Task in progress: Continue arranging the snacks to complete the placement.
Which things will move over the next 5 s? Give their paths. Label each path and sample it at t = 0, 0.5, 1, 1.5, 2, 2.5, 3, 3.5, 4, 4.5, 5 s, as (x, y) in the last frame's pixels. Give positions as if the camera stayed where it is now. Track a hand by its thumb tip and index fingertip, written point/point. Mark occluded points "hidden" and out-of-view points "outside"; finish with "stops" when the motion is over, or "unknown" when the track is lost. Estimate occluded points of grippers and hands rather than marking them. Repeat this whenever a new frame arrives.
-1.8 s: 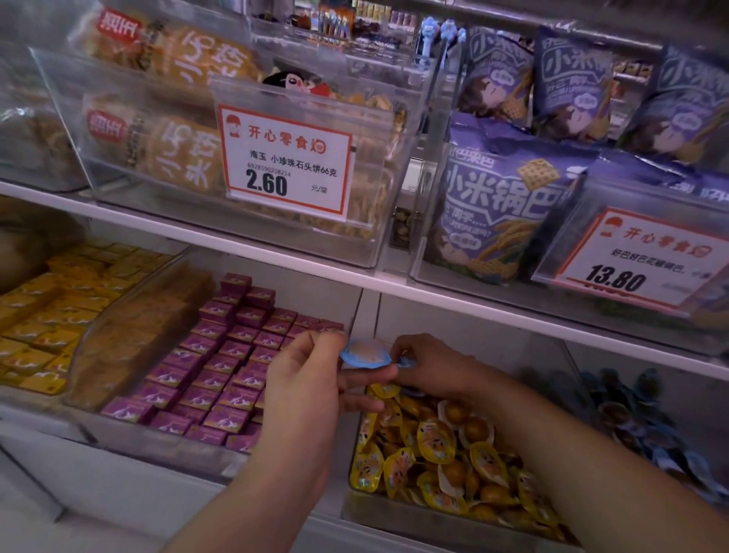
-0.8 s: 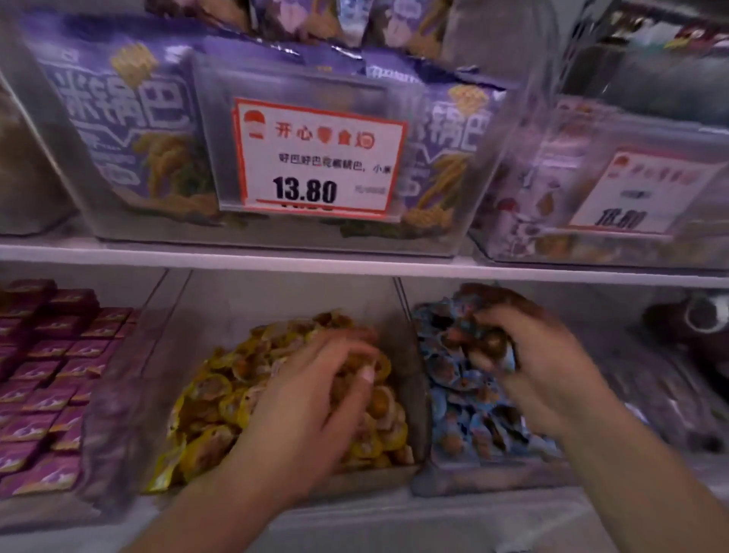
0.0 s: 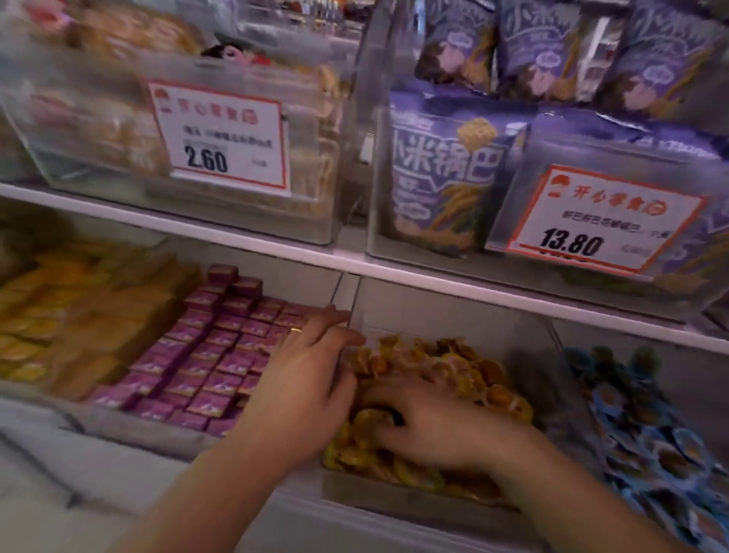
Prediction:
blue snack cup: hidden hidden (388, 353) (380, 354) (376, 346) (386, 358) (490, 396) (424, 416) (407, 413) (415, 410) (417, 433)
blue snack cup: hidden hidden hidden hidden hidden hidden hidden (387, 355) (404, 373) (420, 391) (424, 413)
left hand: (344, 369)/(361, 343) (350, 364)/(362, 347) (353, 365)/(367, 347) (354, 366)/(369, 348) (353, 365)/(369, 352) (359, 369)/(370, 346) (482, 412)/(456, 352) (442, 434)/(434, 417) (409, 426)/(420, 419) (417, 376)/(429, 387) (418, 387)/(436, 402)
right hand: (364, 426)/(356, 414) (404, 344)/(408, 335) (385, 383)/(367, 330) (367, 374)/(359, 318) (358, 363)/(368, 349) (401, 339)/(404, 353) (450, 347)/(459, 390) (472, 398)/(453, 393) (389, 363)/(375, 359) (434, 370)/(420, 372) (393, 318)/(385, 330)

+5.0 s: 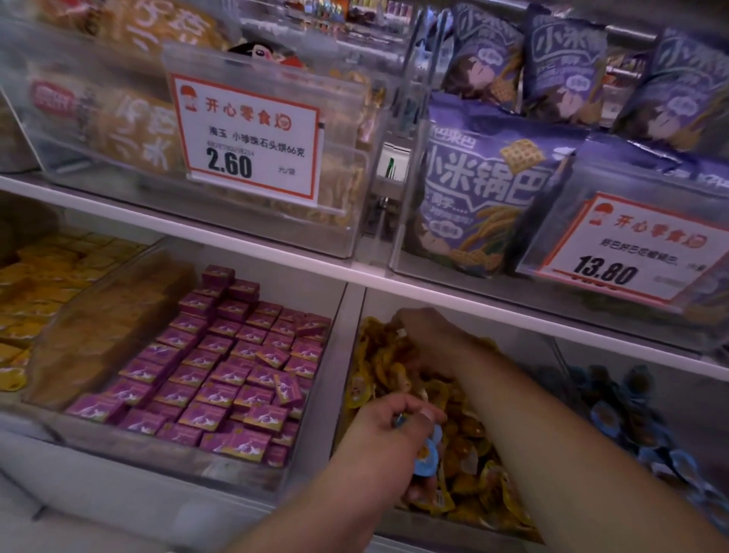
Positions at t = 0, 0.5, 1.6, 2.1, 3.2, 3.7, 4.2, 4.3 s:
blue snack cup: (425, 454) (427, 454) (429, 461) (426, 457) (422, 413) (523, 429) (660, 443) hidden
blue snack cup: (433, 433) (434, 434) (438, 436) (438, 432) (430, 407) (526, 412) (644, 427) hidden
left hand: (426, 405)/(444, 422) (428, 406)/(446, 420) (434, 409)/(454, 425) (434, 404)/(452, 419) (444, 427)/(429, 396) (555, 447)/(543, 376) (473, 396)/(470, 367) (390, 381)/(381, 347)
right hand: (395, 330)/(386, 341) (430, 352)/(436, 365) (426, 334)/(423, 352) (400, 345)/(390, 345) (461, 465)/(432, 403) (528, 379)/(479, 376) (627, 428)/(629, 413) (643, 429)/(641, 411)

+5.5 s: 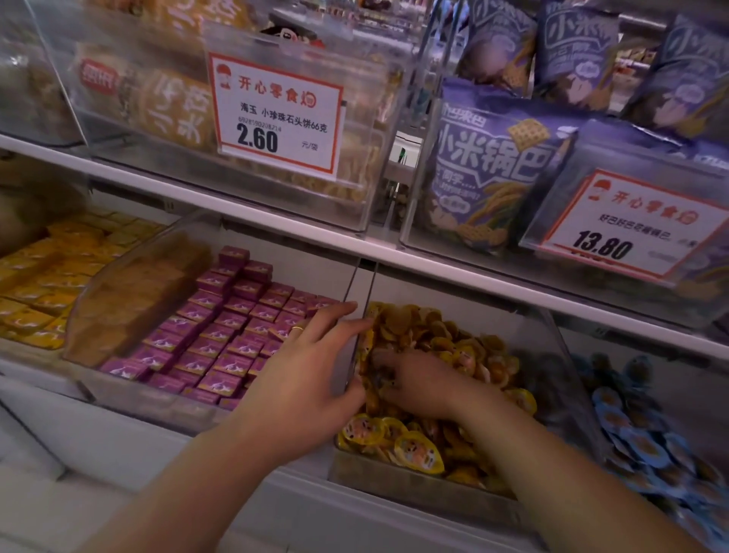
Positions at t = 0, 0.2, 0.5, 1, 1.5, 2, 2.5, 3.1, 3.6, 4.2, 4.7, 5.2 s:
blue snack cup: hidden hidden hidden hidden (455, 356) (438, 375) (354, 323) (356, 323) (365, 323) (360, 325) (360, 340) (398, 348)
blue snack cup: hidden hidden hidden hidden hidden hidden hidden hidden hidden hidden (459, 326) (425, 344)
left hand: (361, 379)/(374, 318) (363, 379)/(374, 319) (361, 379)/(373, 317) (360, 379)/(374, 319) (442, 389)/(454, 347) (443, 359)/(451, 350) (371, 321)/(373, 311) (374, 323)/(377, 311) (382, 324)/(384, 310) (378, 325)/(380, 312) (387, 318)/(395, 311) (435, 360)/(418, 331)
right hand: (378, 386)/(369, 361) (438, 379)/(437, 376) (389, 380)/(387, 368) (407, 427)/(384, 406) (434, 350)/(421, 332) (488, 348)/(472, 314) (429, 435)/(406, 446) (434, 389)/(409, 387) (384, 416)/(376, 380) (399, 397)/(401, 371) (453, 343)/(447, 313) (426, 357)/(420, 293)

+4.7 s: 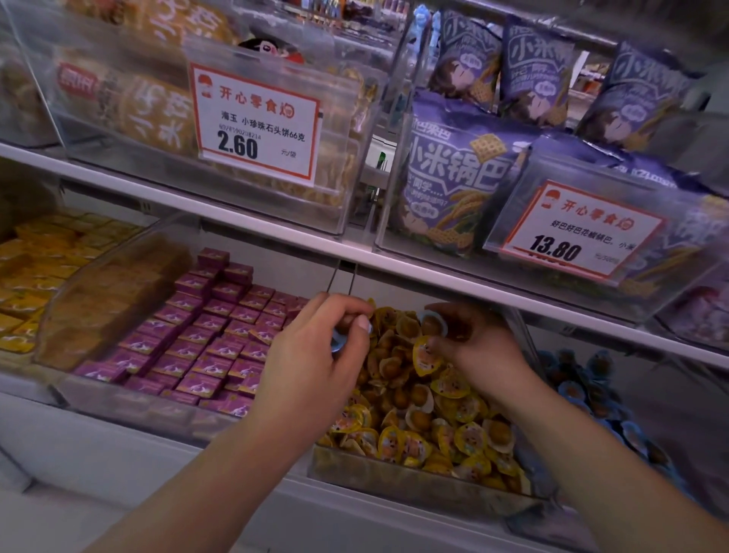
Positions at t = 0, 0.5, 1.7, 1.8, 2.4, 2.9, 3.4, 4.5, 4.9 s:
blue snack cup: (338, 339) (375, 345) (333, 325) (338, 326) (334, 331) (339, 337) (341, 337) (342, 336) (498, 403)
blue snack cup: (434, 325) (401, 342) (367, 318) (370, 321) (367, 325) (370, 331) (373, 332) (373, 330) (507, 402)
blue snack cup: hidden hidden hidden hidden hidden hidden hidden (402, 397) (514, 404)
left hand: (364, 317)/(372, 310) (410, 356)/(394, 329) (376, 312)/(363, 321) (380, 314)/(366, 323) (376, 320)/(364, 326) (380, 327)/(368, 330) (384, 329)/(370, 331) (384, 328)/(372, 331) (517, 419)/(507, 384)
right hand: (429, 341)/(423, 312) (402, 354)/(396, 293) (408, 355)/(394, 402) (379, 406)/(375, 457) (391, 426)/(392, 404) (388, 423)/(379, 399) (380, 433)/(398, 417) (395, 398)/(393, 389) (526, 365)/(454, 369)

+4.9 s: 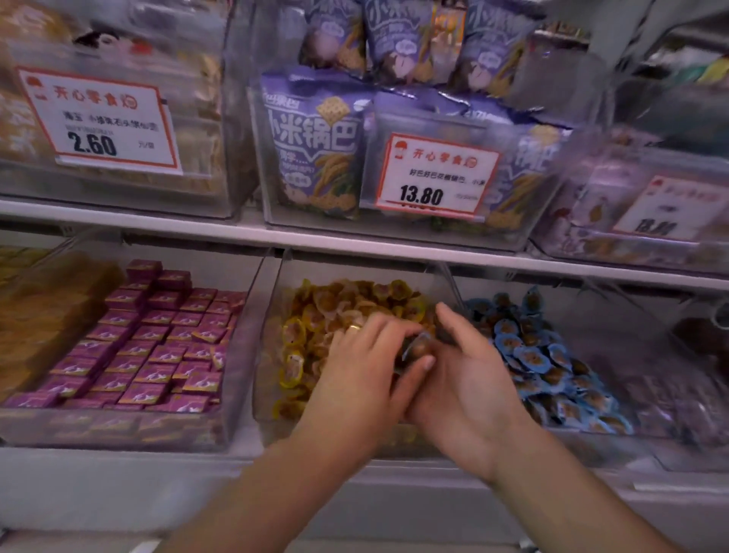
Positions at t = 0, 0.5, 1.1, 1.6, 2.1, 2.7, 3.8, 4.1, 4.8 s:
blue snack cup: (412, 348) (538, 323) hidden hidden hidden hidden hidden hidden hidden
blue snack cup: (420, 344) (547, 325) hidden hidden hidden hidden hidden hidden hidden
blue snack cup: (426, 345) (526, 317) hidden hidden hidden hidden hidden hidden hidden
left hand: (429, 357)/(421, 329) (443, 341)/(450, 317) (366, 400)/(374, 376) (416, 404)/(418, 362) (355, 355)/(358, 361) (384, 349)/(380, 331) (349, 313)/(344, 295) (369, 340)/(344, 299) (390, 425)/(360, 332)
right hand: (431, 309)/(371, 326) (516, 313)/(509, 307) (445, 338)/(441, 300) (456, 326)/(443, 300) (454, 336)/(439, 305) (455, 335)/(440, 307) (456, 336)/(443, 306) (453, 337)/(441, 308) (448, 333)/(438, 307)

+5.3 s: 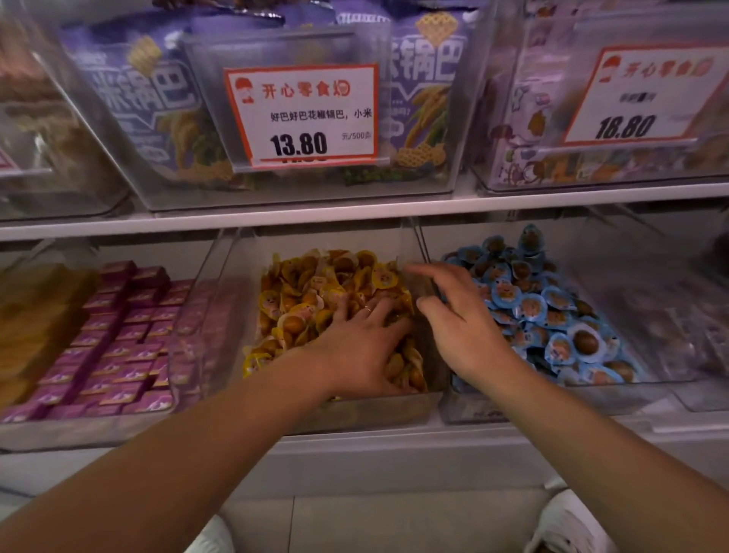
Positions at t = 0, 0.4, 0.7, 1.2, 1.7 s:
left hand: (419, 391)/(417, 321) (345, 327)/(340, 307) (413, 391)/(418, 344) (373, 310)/(367, 301) (415, 353)/(422, 332)

